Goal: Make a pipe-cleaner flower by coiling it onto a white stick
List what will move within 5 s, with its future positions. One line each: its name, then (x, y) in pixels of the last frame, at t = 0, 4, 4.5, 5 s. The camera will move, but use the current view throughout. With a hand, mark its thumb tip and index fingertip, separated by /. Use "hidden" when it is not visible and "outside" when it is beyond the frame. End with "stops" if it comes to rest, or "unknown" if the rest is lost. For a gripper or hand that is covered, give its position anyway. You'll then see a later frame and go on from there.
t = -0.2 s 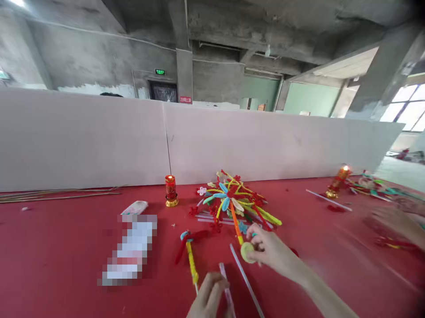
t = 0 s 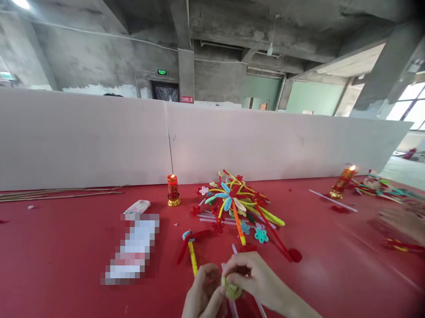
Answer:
pale yellow pipe-cleaner coil: (232, 286) (229, 273) (215, 258) (203, 244)
right hand: (225, 276)/(224, 280) (231, 265)/(232, 263) unknown

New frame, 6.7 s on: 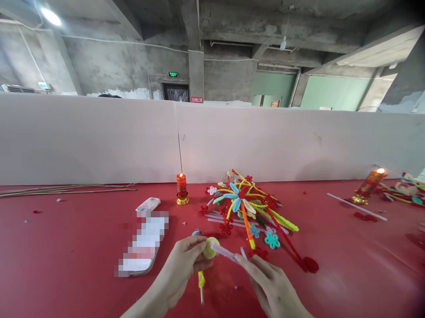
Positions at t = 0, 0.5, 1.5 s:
pale yellow pipe-cleaner coil: (211, 247) (212, 247) (247, 267)
stick wrapped in pale lilac pipe cleaner: (227, 254) (225, 254) (250, 240)
left hand: (212, 240)/(213, 243) (210, 240)/(217, 241) (211, 249)/(215, 243)
right hand: (256, 273)/(235, 256) (254, 273)/(234, 256) (254, 249)/(246, 242)

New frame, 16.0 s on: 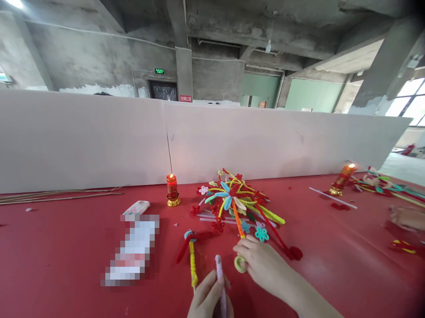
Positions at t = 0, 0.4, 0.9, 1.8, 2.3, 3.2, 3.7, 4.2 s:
pale yellow pipe-cleaner coil: (240, 263) (236, 259) (228, 264) (222, 262) (219, 262) (216, 266) (200, 253) (203, 230)
stick wrapped in pale lilac pipe cleaner: (221, 285) (223, 288) (227, 296) (225, 297) (225, 297) (221, 297) (208, 284) (211, 264)
left hand: (225, 274)/(229, 289) (227, 277)/(232, 291) (230, 276)/(234, 291) (228, 274)/(230, 290) (226, 274)/(229, 290) (220, 264)/(231, 300) (205, 255)/(212, 280) (202, 242)/(209, 238)
right hand: (252, 261)/(239, 262) (239, 259)/(238, 263) (225, 256)/(230, 257) (228, 252)/(230, 252) (223, 264)/(229, 270) (221, 270)/(229, 277) (217, 302)/(214, 307) (215, 306)/(219, 310)

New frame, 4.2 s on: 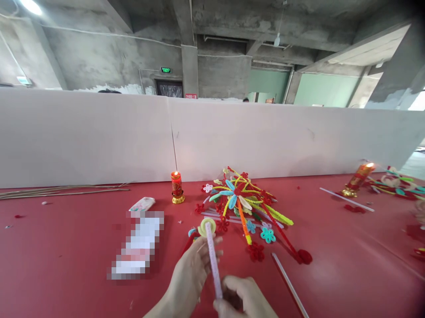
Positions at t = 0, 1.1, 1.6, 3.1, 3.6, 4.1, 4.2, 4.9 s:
pale yellow pipe-cleaner coil: (207, 228) (203, 230) (206, 225) (213, 215) (202, 226) stops
stick wrapped in pale lilac pipe cleaner: (214, 263) (213, 260) (218, 252) (226, 248) (219, 246) stops
left hand: (206, 241)/(213, 236) (201, 229)/(205, 226) (193, 224)/(204, 219) (219, 256)/(223, 221) (208, 234)/(204, 225) (201, 225)/(203, 224) (201, 226)/(202, 225) (199, 233)/(203, 225)
right hand: (219, 306)/(223, 311) (226, 295)/(227, 312) (226, 283)/(222, 295) (234, 265)/(228, 276) (237, 273)/(231, 274) (246, 263)/(234, 261) (247, 263)/(234, 259) (249, 265)/(235, 258)

